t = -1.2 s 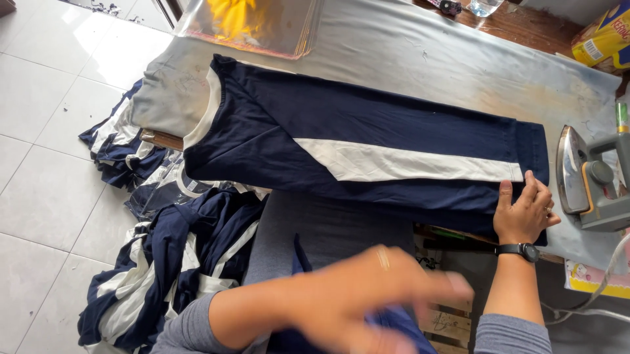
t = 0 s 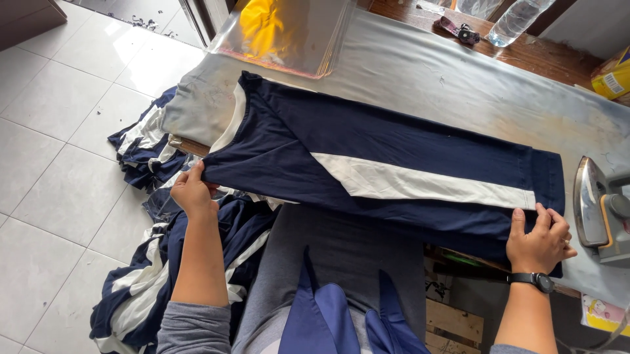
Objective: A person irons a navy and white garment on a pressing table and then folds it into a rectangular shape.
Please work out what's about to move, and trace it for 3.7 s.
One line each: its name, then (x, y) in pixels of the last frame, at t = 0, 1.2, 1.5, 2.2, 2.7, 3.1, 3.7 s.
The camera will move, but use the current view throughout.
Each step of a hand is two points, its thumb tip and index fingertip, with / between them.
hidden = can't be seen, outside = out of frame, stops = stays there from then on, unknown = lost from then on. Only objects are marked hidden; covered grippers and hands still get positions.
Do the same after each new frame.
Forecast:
left hand: (200, 160)/(201, 178) (208, 157)/(205, 175) (209, 158)/(204, 175) (241, 83)/(240, 79) (238, 74)/(230, 75) (275, 155)/(274, 141) (304, 146)/(297, 134)
right hand: (518, 213)/(537, 208) (519, 216)/(537, 208) (518, 216)/(537, 208) (519, 218)/(538, 210) (520, 217)/(537, 208) (522, 212)/(544, 204) (363, 178)/(360, 162)

